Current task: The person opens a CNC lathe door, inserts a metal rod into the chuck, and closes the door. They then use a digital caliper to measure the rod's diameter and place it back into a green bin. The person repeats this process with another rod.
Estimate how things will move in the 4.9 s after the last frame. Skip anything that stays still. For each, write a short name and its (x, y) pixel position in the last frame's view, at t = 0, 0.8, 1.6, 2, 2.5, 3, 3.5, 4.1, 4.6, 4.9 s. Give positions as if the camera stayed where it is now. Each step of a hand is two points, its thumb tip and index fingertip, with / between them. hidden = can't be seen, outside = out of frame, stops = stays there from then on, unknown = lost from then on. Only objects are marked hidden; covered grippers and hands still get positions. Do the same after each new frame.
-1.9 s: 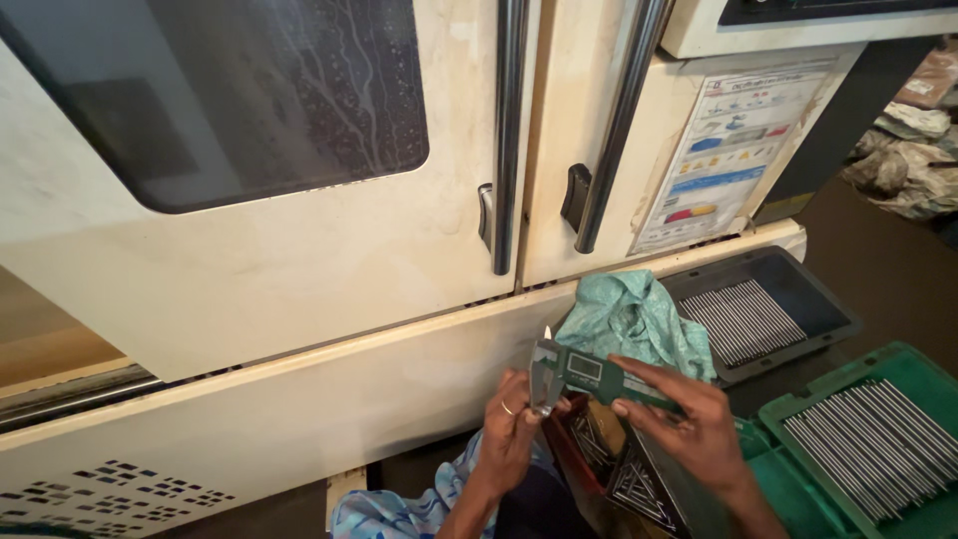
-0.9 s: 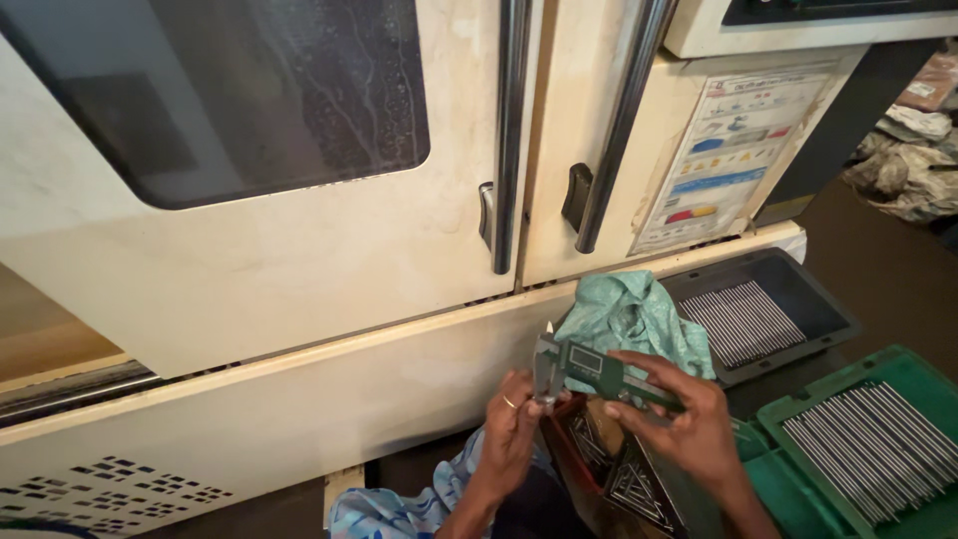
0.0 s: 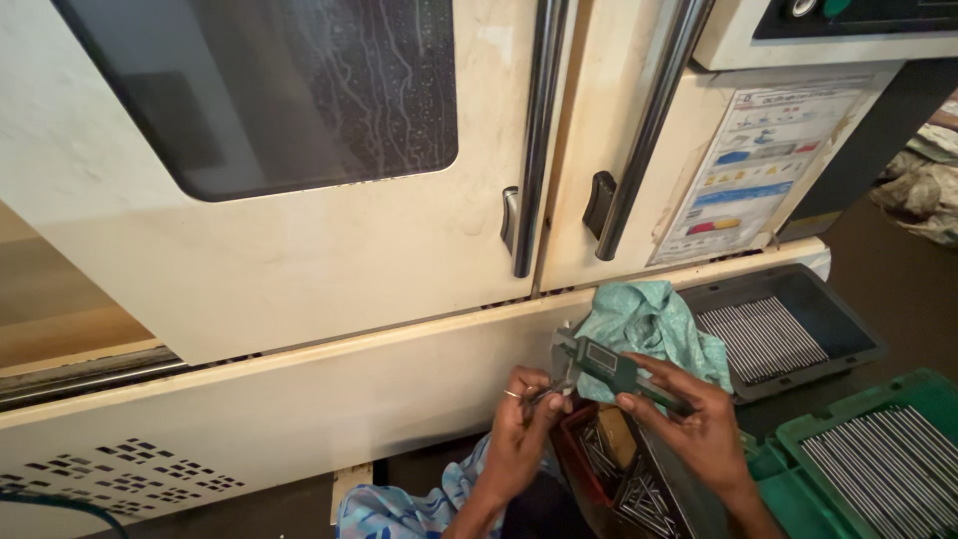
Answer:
green digital caliper: (621, 373) (624, 377) (623, 391) (647, 378) (853, 420) (863, 424) (906, 458) (924, 460) stops
thin steel rod: (545, 394) (541, 401) (534, 413) (542, 399) (540, 390) (554, 389) (562, 388) (596, 405) (692, 322) (768, 306)
left hand: (558, 397)/(551, 388) (546, 411)/(546, 396) (540, 415)/(540, 410) (539, 401)/(544, 399) (533, 389)/(544, 395) (545, 388)/(556, 395) (555, 388)/(567, 394) (586, 406)/(594, 399) (548, 391)/(553, 376) (540, 394)/(548, 383)
right hand: (625, 400)/(628, 355) (630, 405)/(638, 358) (625, 417)/(636, 364) (631, 397)/(650, 359) (807, 401)/(852, 407) (820, 409)/(857, 413) (885, 454)/(916, 457) (614, 440)/(612, 410) (696, 339)/(687, 330) (783, 303)/(779, 306)

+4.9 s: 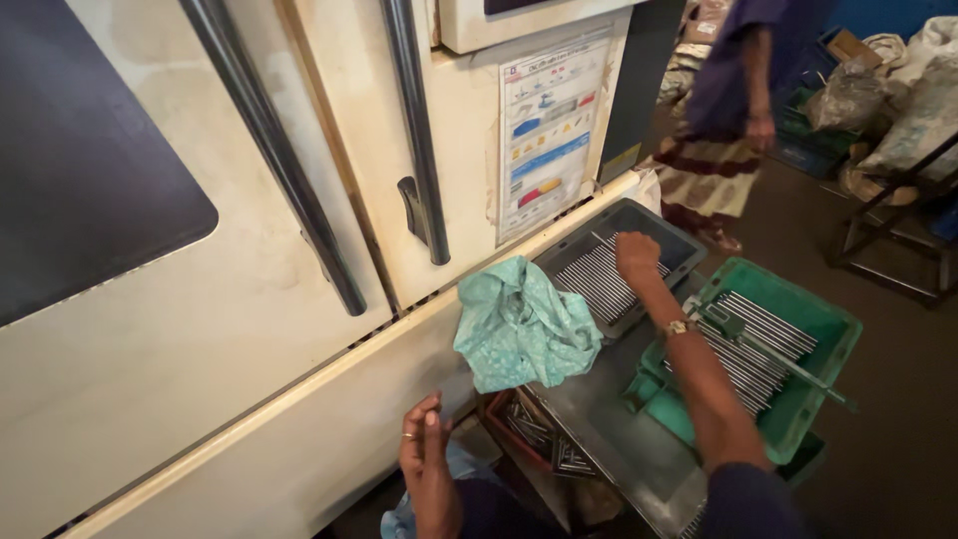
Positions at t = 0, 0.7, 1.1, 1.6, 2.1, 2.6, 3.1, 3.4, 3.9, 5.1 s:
thin steel rod: hidden hidden hidden hidden hidden hidden (26, 154) (55, 146) (106, 135) (48, 149)
cream sliding lathe door with window: (138, 269) (138, 269) (80, 253) (20, 286) outside outside outside outside outside outside
cream sliding lathe door with instruction sheet: (449, 153) (449, 153) (449, 153) (432, 145) (415, 134) (180, 253) stops
left hand: (430, 416)/(437, 400) (347, 351)/(326, 341) (324, 146)/(322, 183) (268, 174)/(268, 220) outside outside outside outside outside outside
right hand: (620, 239)/(619, 242) (595, 248)/(605, 236) (365, 108)/(392, 49) (394, 73)/(386, 16) (403, 90)/(432, 38) (160, 242)/(155, 195) outside/(30, 131) (38, 92)/(52, 102) (58, 121)/(56, 112) (22, 143)/(20, 87)

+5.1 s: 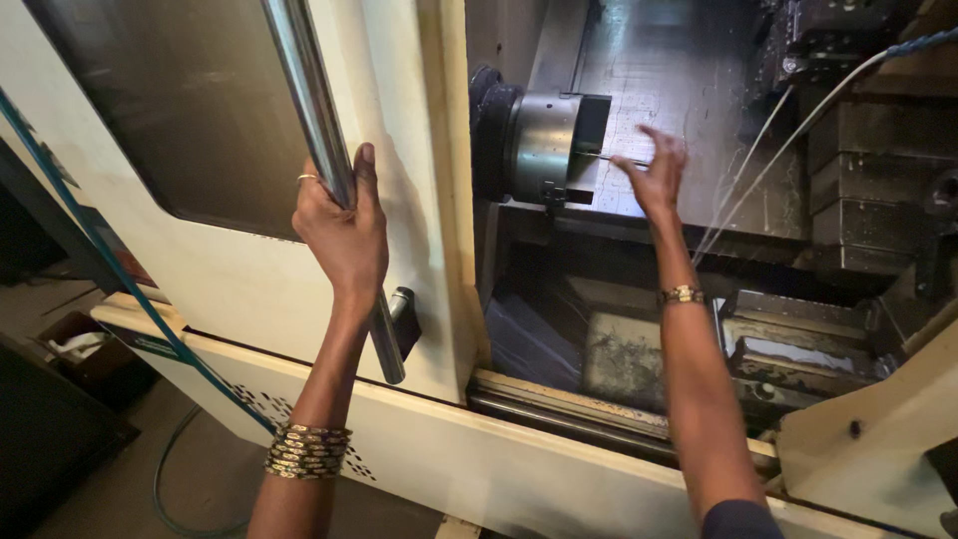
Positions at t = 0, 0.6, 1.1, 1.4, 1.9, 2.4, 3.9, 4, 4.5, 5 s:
cream sliding lathe door with window: (247, 198) (245, 200) (251, 197) (250, 197) (258, 194) (298, 192) (526, 247) (545, 247) (606, 253) (596, 260)
cream sliding lathe door with instruction sheet: (895, 427) (895, 427) (895, 427) (895, 427) (895, 427) (895, 427) outside outside outside outside
left hand: (368, 151)/(361, 189) (369, 147)/(359, 185) (373, 141)/(362, 186) (379, 141)/(369, 183) (393, 139)/(375, 176) (383, 179)/(365, 219) (742, 320)/(713, 332) (784, 333)/(749, 346) (904, 357)/(854, 361) (902, 375)/(862, 366)
right hand: (605, 148)/(637, 112) (641, 143)/(650, 143) (619, 150)/(627, 138) (612, 169)/(627, 141) (606, 186)/(634, 140) (671, 350)/(675, 317) outside outside outside outside

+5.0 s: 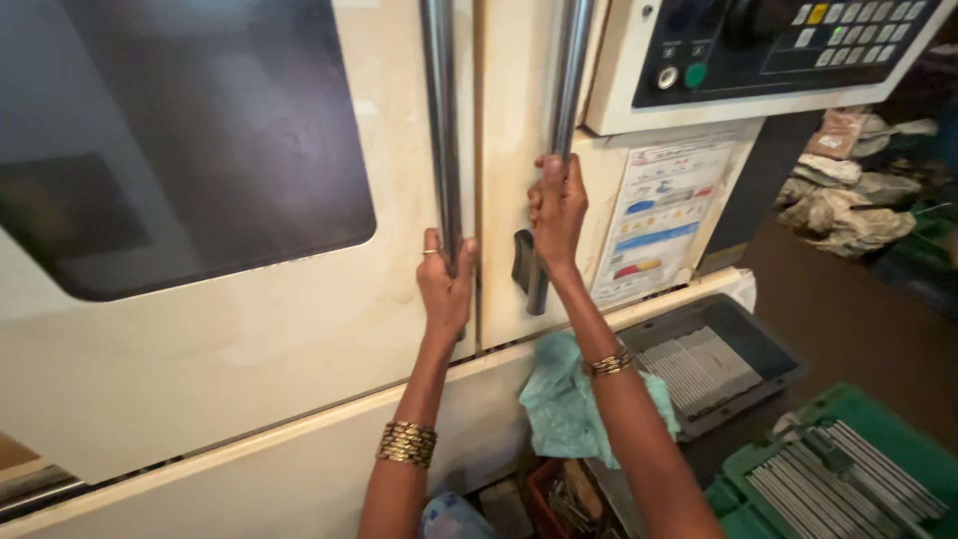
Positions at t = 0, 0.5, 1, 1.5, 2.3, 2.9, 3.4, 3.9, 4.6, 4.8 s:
green digital caliper: (841, 479) (841, 479) (841, 479) (841, 479) (841, 479) (841, 479) (841, 479) (841, 479) (816, 462) (740, 470)
cream sliding lathe door with window: (247, 247) (276, 258) stops
mint green cloth rag: (581, 401) (581, 401) (599, 400) (594, 401) (589, 397) (508, 533) (598, 369) (592, 376) (596, 390) (596, 390)
left hand: (472, 239)/(458, 245) (480, 242)/(463, 241) (471, 242)/(451, 236) (459, 242)/(443, 246) (494, 486)/(472, 453) (492, 490)/(500, 483) (497, 483)/(530, 475) (485, 501)/(519, 490) (498, 505)/(524, 495) (514, 484)/(540, 471)
right hand: (555, 159)/(539, 169) (535, 242)/(566, 220) (546, 392)/(573, 361) (616, 451)/(620, 430) (575, 419)/(606, 375) (513, 513)/(509, 472) (577, 376)/(577, 345) (590, 412)/(595, 384) (802, 462)/(811, 458) (720, 481)/(746, 466)

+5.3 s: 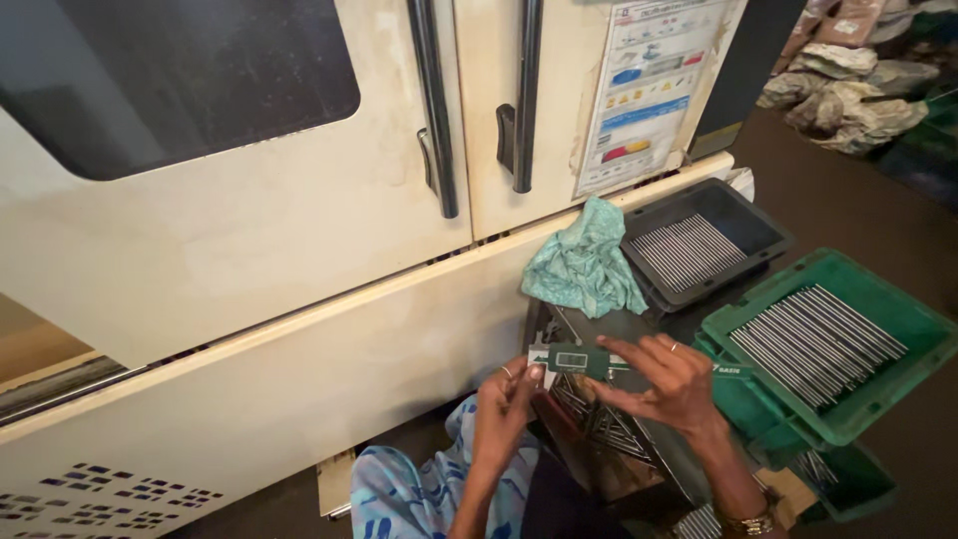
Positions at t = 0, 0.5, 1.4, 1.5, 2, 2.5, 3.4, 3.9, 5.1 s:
green digital caliper: (611, 364) (604, 359) (591, 360) (592, 361) (597, 366) (599, 370) (593, 371) (595, 372) (641, 366)
left hand: (538, 366)/(551, 367) (518, 366)/(529, 371) (510, 364)/(514, 350) (510, 365)/(513, 349) (515, 368)/(521, 354) (516, 373)/(530, 369) (508, 374)/(522, 380) (510, 375)/(525, 381) (537, 386)/(547, 375)
right hand: (596, 373)/(604, 337) (594, 370)/(604, 338) (564, 384)/(574, 333) (564, 384)/(574, 333) (568, 386)/(580, 336) (574, 380)/(586, 342) (573, 378)/(580, 342) (574, 380)/(582, 343) (602, 371)/(615, 335)

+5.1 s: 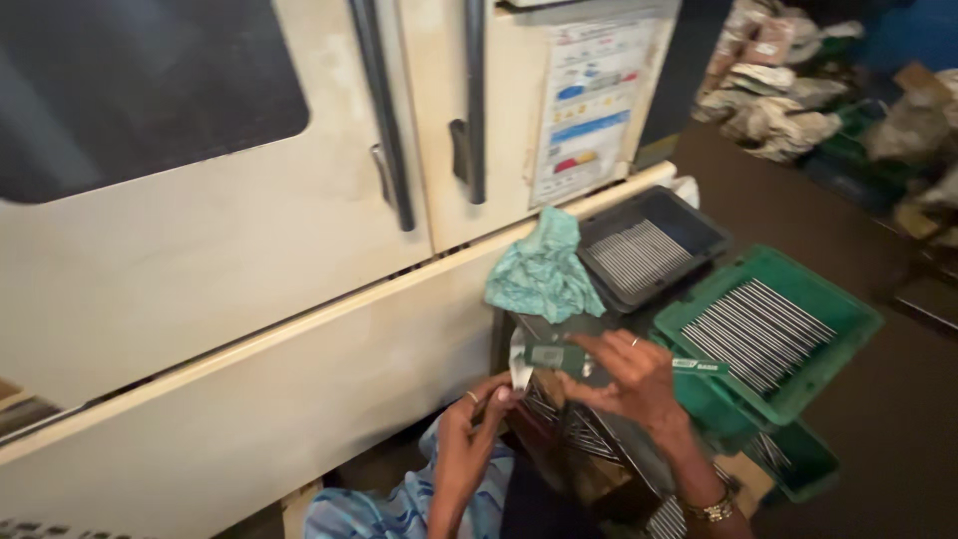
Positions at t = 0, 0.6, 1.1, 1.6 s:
green digital caliper: (597, 361) (756, 335) (747, 325) (742, 332)
left hand: (502, 392)/(512, 380) (498, 385)/(513, 381) (491, 384)/(511, 382) (462, 378)/(484, 378)
right hand: (564, 372)/(573, 336) (717, 324)/(743, 320) (702, 308)/(738, 291) (497, 296)/(499, 263)

